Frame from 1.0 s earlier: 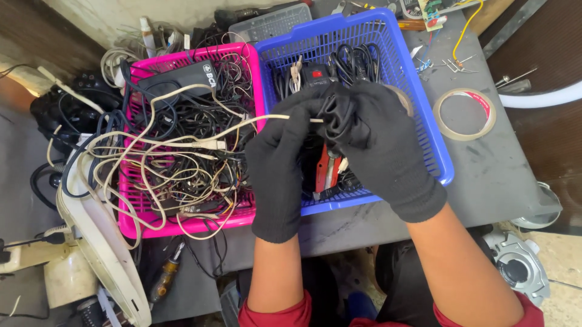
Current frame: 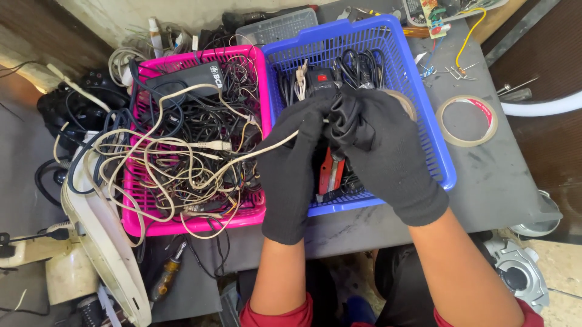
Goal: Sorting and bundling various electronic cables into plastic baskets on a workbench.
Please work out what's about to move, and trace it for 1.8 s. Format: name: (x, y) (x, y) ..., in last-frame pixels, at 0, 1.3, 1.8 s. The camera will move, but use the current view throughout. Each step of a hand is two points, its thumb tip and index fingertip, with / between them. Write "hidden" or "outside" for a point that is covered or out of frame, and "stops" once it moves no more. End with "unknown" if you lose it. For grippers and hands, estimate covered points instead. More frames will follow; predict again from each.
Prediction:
white cable: (255, 153) (246, 161) (241, 143)
crumpled black cloth: (348, 120) (337, 123) (337, 125)
left hand: (315, 113)/(329, 101) (283, 110)/(295, 102) (280, 109)/(297, 103)
right hand: (346, 136)/(341, 99) (334, 140)/(338, 134) (328, 138)/(333, 127)

